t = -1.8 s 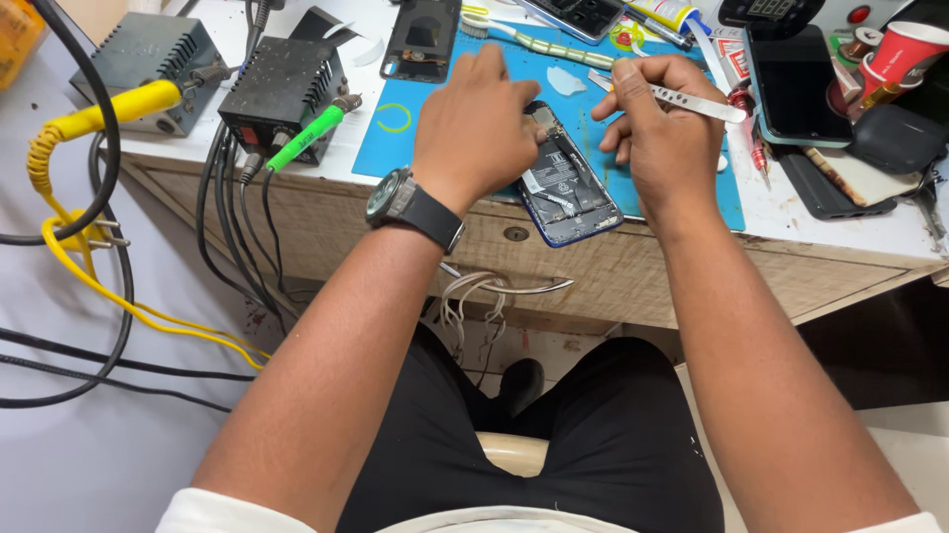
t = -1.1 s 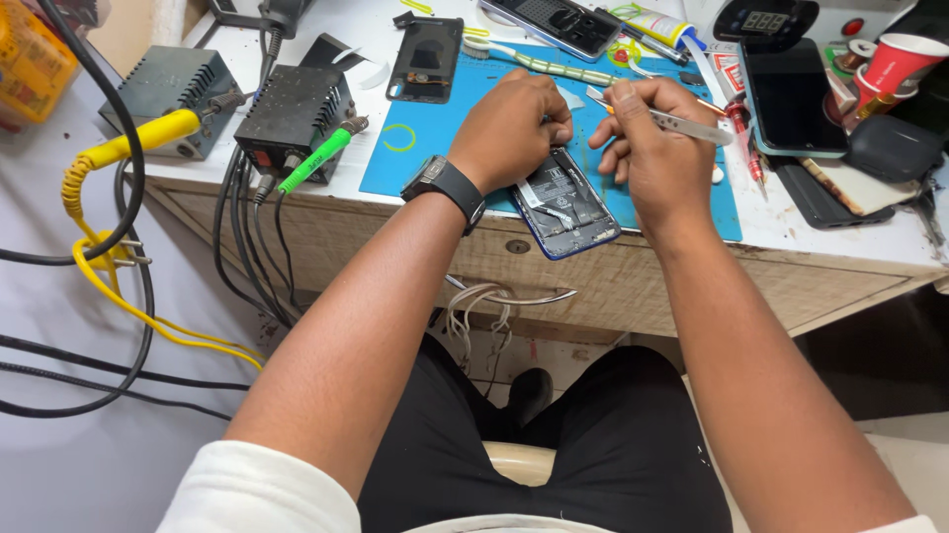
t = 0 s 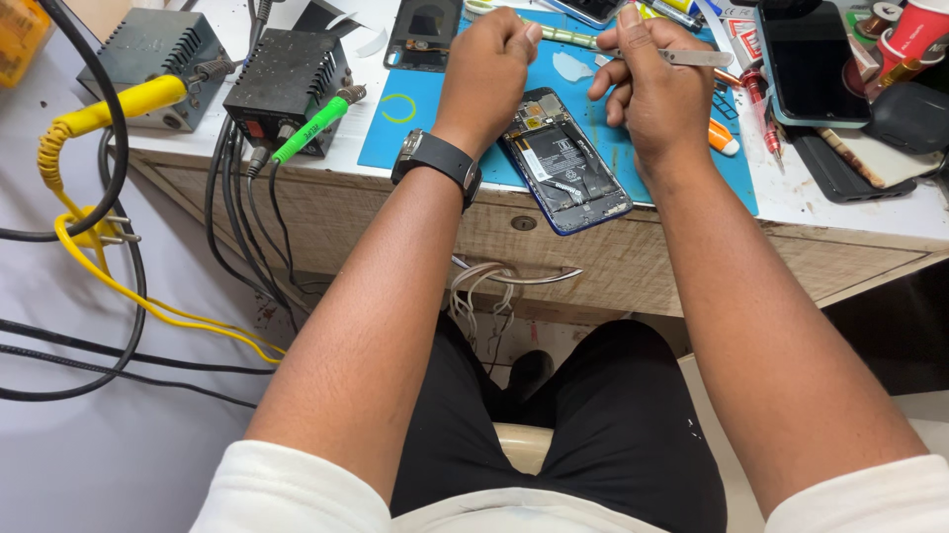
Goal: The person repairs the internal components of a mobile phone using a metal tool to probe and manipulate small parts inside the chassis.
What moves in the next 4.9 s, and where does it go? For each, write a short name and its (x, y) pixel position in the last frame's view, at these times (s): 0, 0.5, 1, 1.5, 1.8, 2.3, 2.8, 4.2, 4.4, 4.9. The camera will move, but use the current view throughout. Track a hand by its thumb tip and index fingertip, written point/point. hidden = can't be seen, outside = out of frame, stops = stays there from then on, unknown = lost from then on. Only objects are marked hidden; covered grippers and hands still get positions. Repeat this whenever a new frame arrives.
metal tweezers: (670, 56) (670, 59) (675, 58) (693, 54) (666, 69) (669, 72) stops
left hand: (536, 32)/(527, 60) (570, 109)/(569, 104) (566, 108)/(568, 108) (567, 72)/(561, 72) (544, 82)/(550, 85) (541, 70)/(545, 77) (543, 71)/(544, 78) (543, 80)/(545, 85) stops
right hand: (630, 11)/(604, 46) (630, 14)/(606, 48) (633, 16)/(608, 44) (649, 29)/(622, 40) (612, 77)/(620, 75) (614, 90)/(629, 95) (612, 98)/(627, 99) (607, 91)/(622, 97) (608, 92)/(620, 97) (606, 87)/(620, 88)

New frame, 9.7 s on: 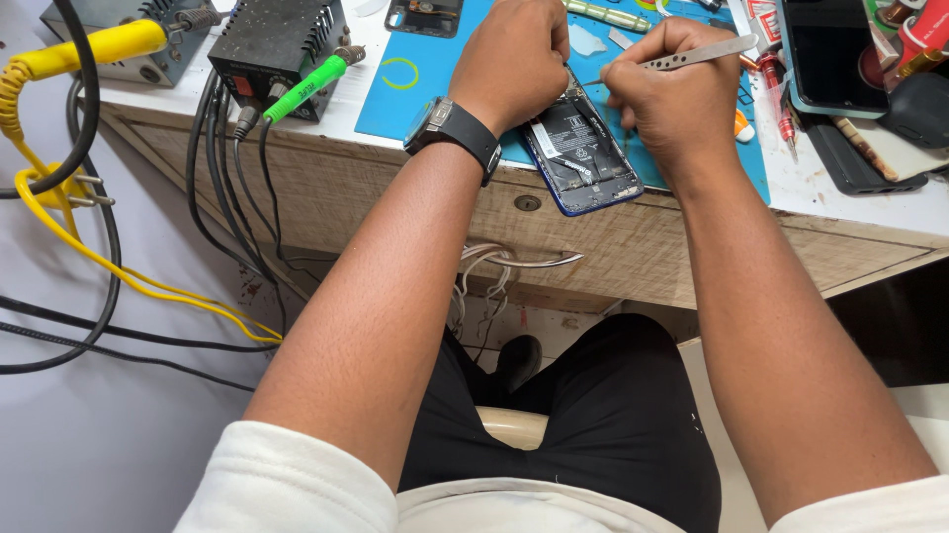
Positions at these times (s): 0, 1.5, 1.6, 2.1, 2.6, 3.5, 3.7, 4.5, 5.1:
metal tweezers: (669, 62) (677, 60) (685, 57) (680, 59) (689, 55) (710, 33) (694, 37) (670, 55) (665, 56)
left hand: (547, 56)/(551, 57) (547, 58)/(550, 59) (547, 58)/(550, 59) (548, 58)/(551, 57) (546, 59)/(550, 62) outside/(561, 8) outside/(534, 22) (554, 53)/(546, 50) (552, 51)/(550, 51)
right hand: (607, 68)/(621, 71) (619, 74)/(630, 77) (617, 67)/(632, 73) (619, 73)/(634, 76) (620, 65)/(634, 70) (652, 28)/(669, 37) (642, 36)/(644, 41) (617, 64)/(626, 63) (612, 64)/(623, 60)

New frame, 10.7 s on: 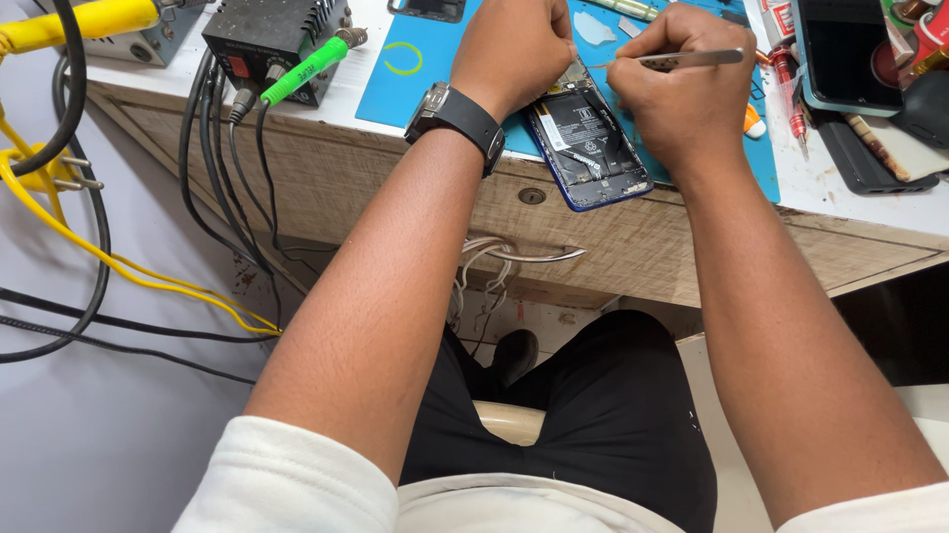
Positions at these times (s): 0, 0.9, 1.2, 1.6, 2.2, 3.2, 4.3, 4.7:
metal tweezers: (666, 61) (671, 61) (662, 60) (651, 57) (670, 54) (722, 28) (740, 36) (738, 39)
opened blue phone with exposed internals: (581, 139) (581, 139) (581, 139) (581, 139) (581, 139) (581, 139) (560, 103) (535, 92)
left hand: (568, 44)/(560, 43) (567, 45)/(559, 44) (566, 47)/(559, 43) (563, 45)/(557, 44) (571, 47)/(559, 44) (583, 64)/(581, 57) (646, 207)/(628, 134) (504, 148)/(513, 134)
right hand: (626, 61)/(630, 57) (625, 72)/(623, 64) (621, 67)/(618, 59) (606, 60)/(613, 55) (615, 62)/(622, 65) (666, 18)/(673, 15) (691, 6)/(692, 14) (685, 16)/(675, 26)

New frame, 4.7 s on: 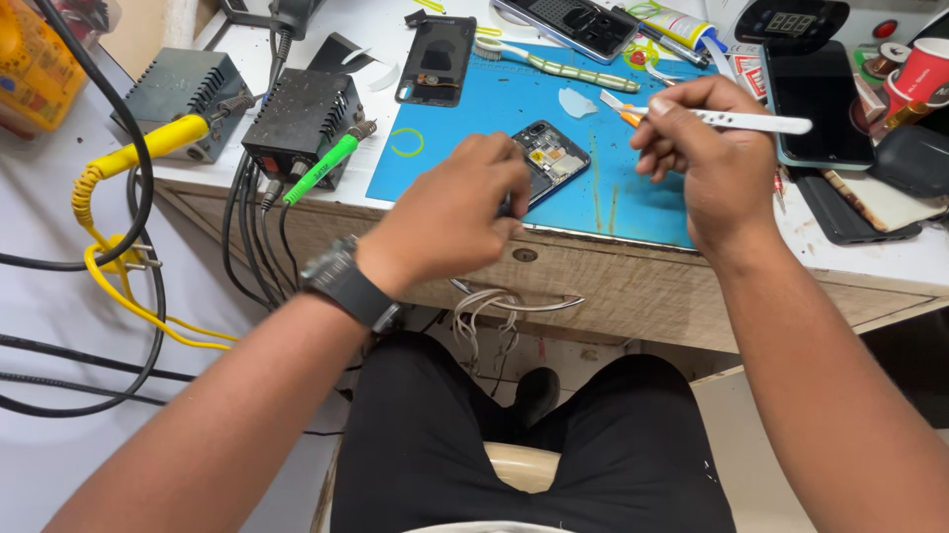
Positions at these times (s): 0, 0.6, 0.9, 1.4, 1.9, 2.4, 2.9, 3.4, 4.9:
metal tweezers: (715, 118) (687, 158) (683, 179) (681, 183) (669, 169) (671, 172) (669, 171) (672, 163) (652, 169)
opened blue phone with exposed internals: (534, 167) (513, 168) (500, 170) (504, 174) (508, 166) (511, 166) (513, 166) (520, 167) (512, 174)
left hand: (506, 222)/(514, 209) (552, 192)/(556, 136) (545, 194)/(546, 130) (545, 196)/(546, 135) (550, 188)/(549, 128) (549, 188)/(550, 132) (551, 189)/(552, 133) (556, 190)/(556, 138) (551, 194)/(549, 140)
right hand: (663, 101)/(656, 108) (634, 163)/(638, 152) (627, 182)/(635, 177) (621, 182)/(630, 181) (615, 164)/(623, 168) (616, 166)/(623, 171) (615, 167)/(621, 173) (617, 166)/(627, 174) (608, 170)/(610, 178)

